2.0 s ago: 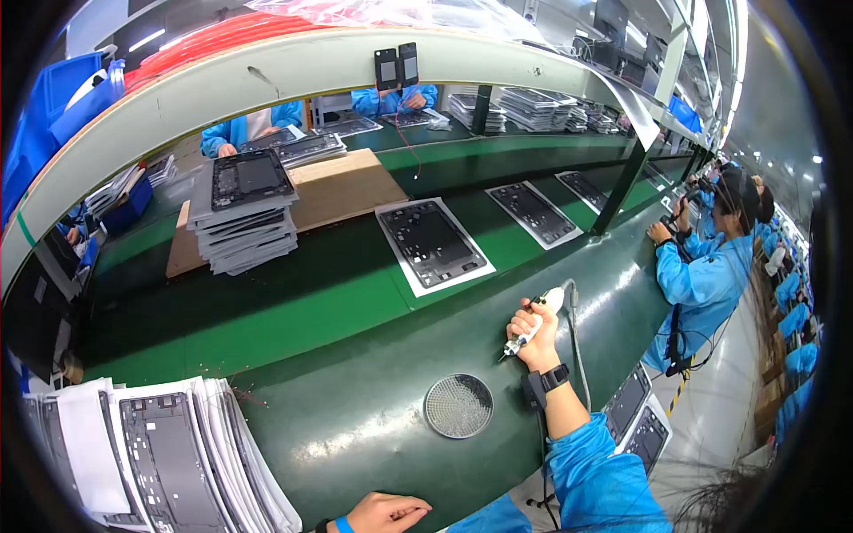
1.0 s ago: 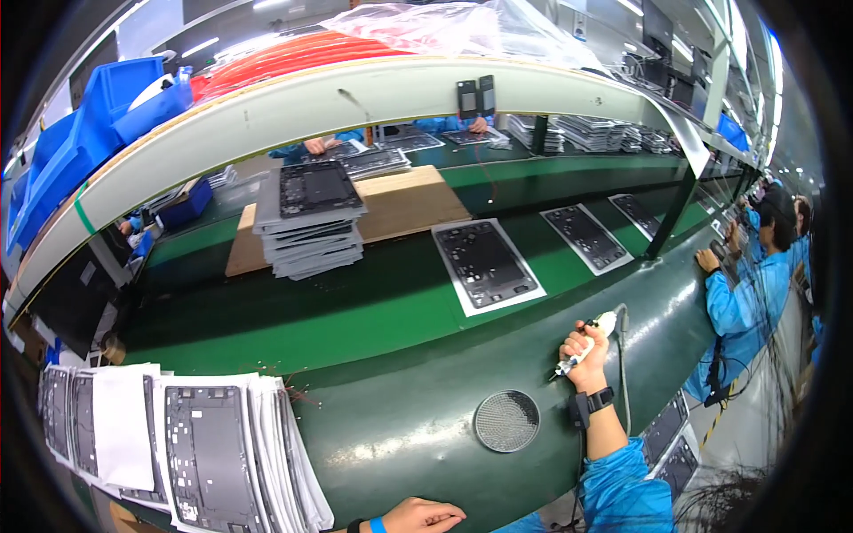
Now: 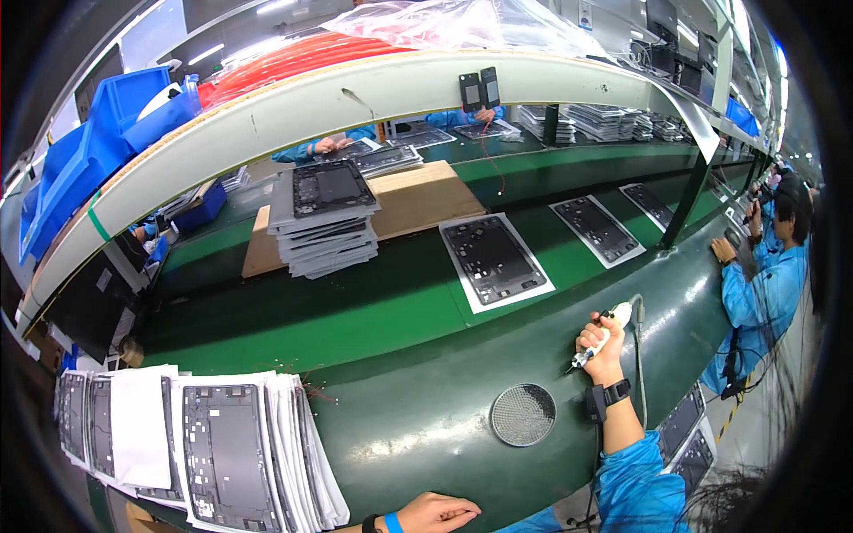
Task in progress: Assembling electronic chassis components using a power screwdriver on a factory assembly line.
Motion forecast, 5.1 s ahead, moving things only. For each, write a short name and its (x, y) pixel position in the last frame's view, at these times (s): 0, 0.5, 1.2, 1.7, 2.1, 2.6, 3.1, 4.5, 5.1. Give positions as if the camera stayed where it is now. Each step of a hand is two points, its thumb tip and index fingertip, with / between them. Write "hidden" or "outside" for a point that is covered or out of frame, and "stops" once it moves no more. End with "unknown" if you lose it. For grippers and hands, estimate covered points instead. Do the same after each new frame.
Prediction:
dark tablet chassis on white sheet: (493, 260) (493, 260) (493, 260) (493, 260) (493, 260) (493, 260) (477, 263) (431, 405) (458, 495)
left hand: (470, 515)/(475, 514) (469, 518)/(475, 515) (472, 519)/(477, 515) (474, 518)/(477, 513) (469, 501)/(478, 500) (463, 403)/(465, 391) (468, 329)/(479, 308) (409, 473)/(410, 468) outside

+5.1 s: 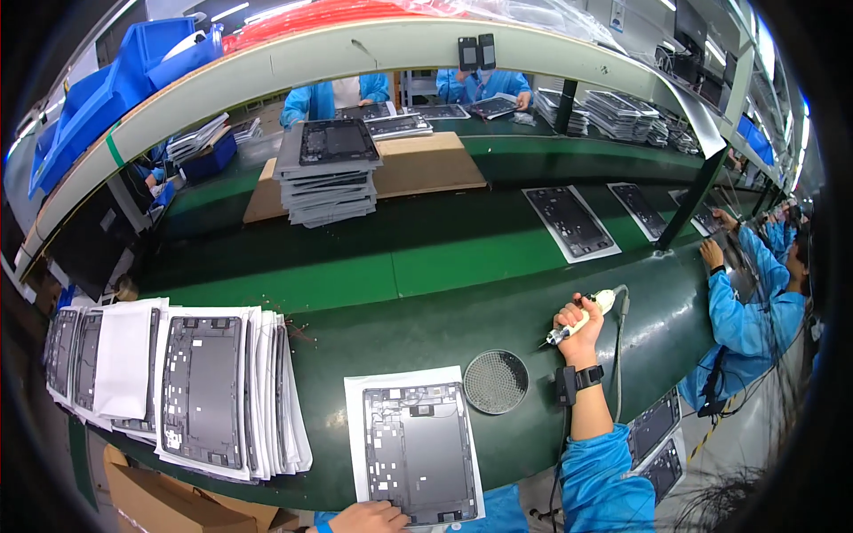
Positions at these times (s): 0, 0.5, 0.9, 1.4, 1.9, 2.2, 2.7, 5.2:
dark tablet chassis on white sheet: (418, 450) (418, 448) (424, 445) (423, 439) (436, 420) (438, 417) (430, 426) (449, 434)
left hand: outside/(398, 523) (422, 424)/(427, 412) (424, 421)/(426, 413) (430, 409)/(433, 403) (432, 410)/(436, 402) (427, 401)/(435, 393) (427, 400)/(437, 391) (426, 394)/(428, 387)

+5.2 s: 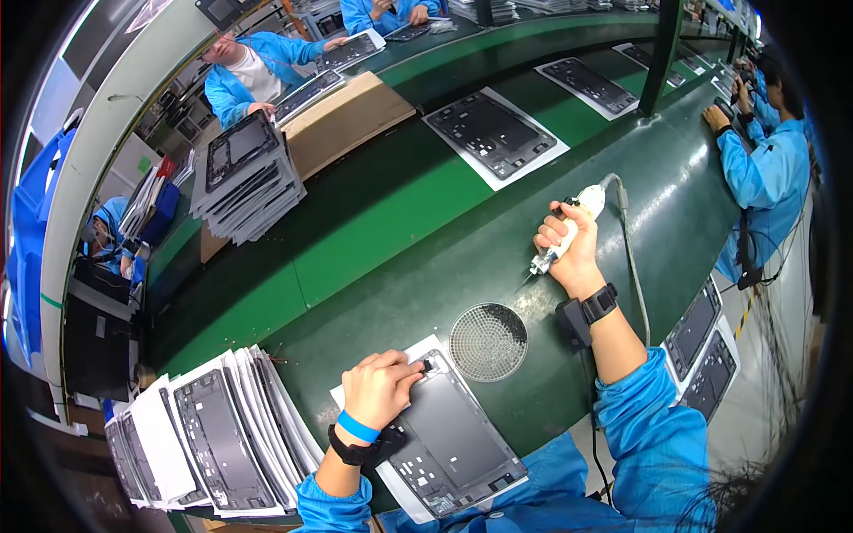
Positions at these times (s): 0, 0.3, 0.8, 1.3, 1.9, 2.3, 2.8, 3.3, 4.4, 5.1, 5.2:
white power screwdriver: (569, 228) (569, 227) (570, 226) (574, 229) (583, 229) (581, 220) stops
dark tablet chassis on white sheet: (437, 432) (440, 430) (445, 429) (440, 423) (444, 441) (441, 447) (442, 438) (440, 448) (436, 450) (443, 444) (444, 443)
left hand: (420, 376)/(419, 369) (419, 375)/(415, 372) (414, 375)/(399, 374) (431, 372)/(432, 360) (416, 394)/(424, 387) (416, 395)/(412, 395) (405, 394)/(403, 394) (435, 391)/(433, 388) (425, 394)/(421, 393) (428, 397)/(432, 387) (431, 393)/(430, 386)
right hand: (567, 205)/(558, 207) (567, 204)/(558, 207) (567, 204)/(558, 205) (571, 204)/(564, 208) (578, 200)/(570, 205) (576, 195)/(567, 198) (579, 197)/(572, 199) stops

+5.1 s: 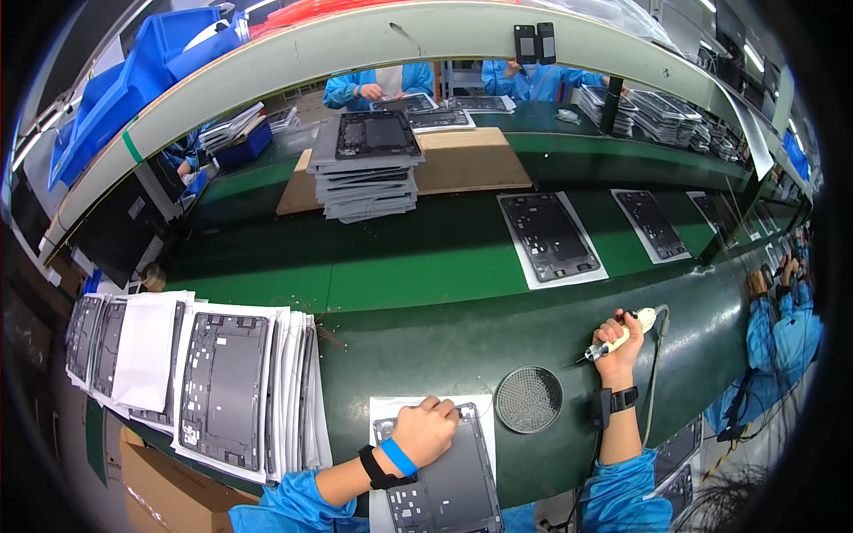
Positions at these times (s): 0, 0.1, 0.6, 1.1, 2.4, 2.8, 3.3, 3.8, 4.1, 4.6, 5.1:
white power screwdriver: (624, 333) (625, 334) (624, 338) (632, 336) (593, 398) (586, 405) (542, 407) (552, 410) (601, 405) (607, 397) (610, 400)
dark tablet chassis on white sheet: (439, 470) (441, 470) (441, 471) (444, 469) (454, 473) stops
left hand: (445, 425)/(452, 418) (449, 423)/(452, 416) (456, 416)/(436, 406) (451, 454)/(454, 421) (460, 471)/(465, 435) (466, 470)/(470, 435) (474, 467)/(476, 435) (479, 468)/(481, 435) (475, 468)/(477, 434) (474, 463)/(485, 424) (465, 470)/(471, 434)
right hand: (629, 313)/(623, 313) (629, 313)/(623, 313) (630, 317)/(623, 317) (634, 320)/(631, 311) (554, 395)/(569, 382) (560, 400)/(581, 383) (508, 411)/(522, 391) (508, 415)/(522, 399) (572, 403)/(596, 387) (571, 392)/(591, 377) (575, 393)/(594, 379)

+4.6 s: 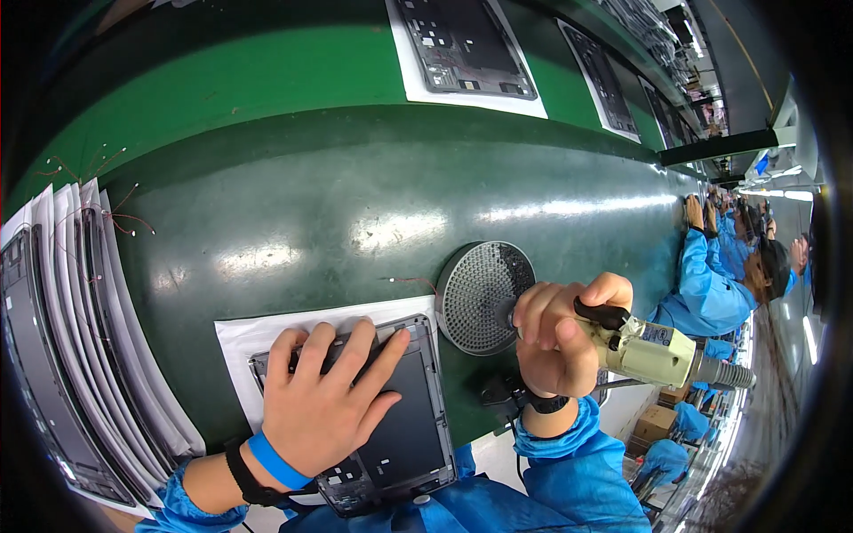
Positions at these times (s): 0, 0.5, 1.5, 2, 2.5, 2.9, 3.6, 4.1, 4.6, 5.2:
white power screwdriver: (633, 346) (633, 348) (540, 401) (509, 344) (619, 204) (614, 198) (615, 200) (615, 203) (615, 204) (613, 197)
dark tablet chassis on white sheet: (363, 413) (367, 416) (387, 411) (390, 421) (389, 402) (381, 376) (340, 439) (68, 448) (75, 397) (82, 414)
left hand: (386, 402)/(396, 342) (376, 414)/(376, 362) (398, 393)/(389, 350) (395, 392)/(398, 343) (290, 495)/(287, 477) (350, 482)/(344, 461) outside/(258, 483) unknown
right hand: (572, 324)/(596, 295) (578, 324)/(599, 298) (441, 378)/(474, 346) (419, 340)/(441, 315) (626, 192)/(627, 179) (620, 184)/(620, 173) (621, 184)/(620, 171) (621, 186)/(621, 175) (621, 190)/(620, 178) (619, 178)/(615, 169)

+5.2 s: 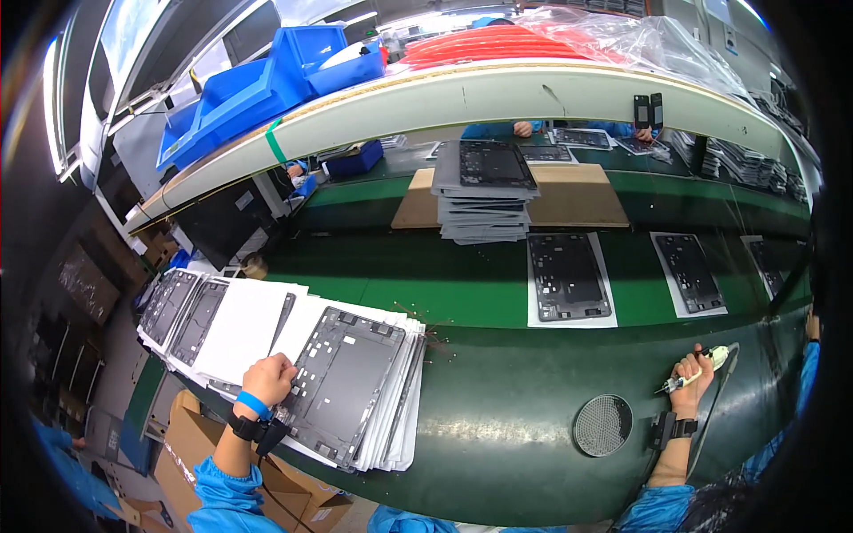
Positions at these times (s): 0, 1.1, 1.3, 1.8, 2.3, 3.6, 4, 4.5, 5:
left hand: (294, 370)/(286, 370) (254, 394)/(250, 385) (401, 522)/(419, 517) (522, 515)/outside (512, 494)/(529, 517) (521, 485)/(533, 500) (516, 482)/(527, 493) (512, 479)/(522, 489) (534, 470)/(539, 479)

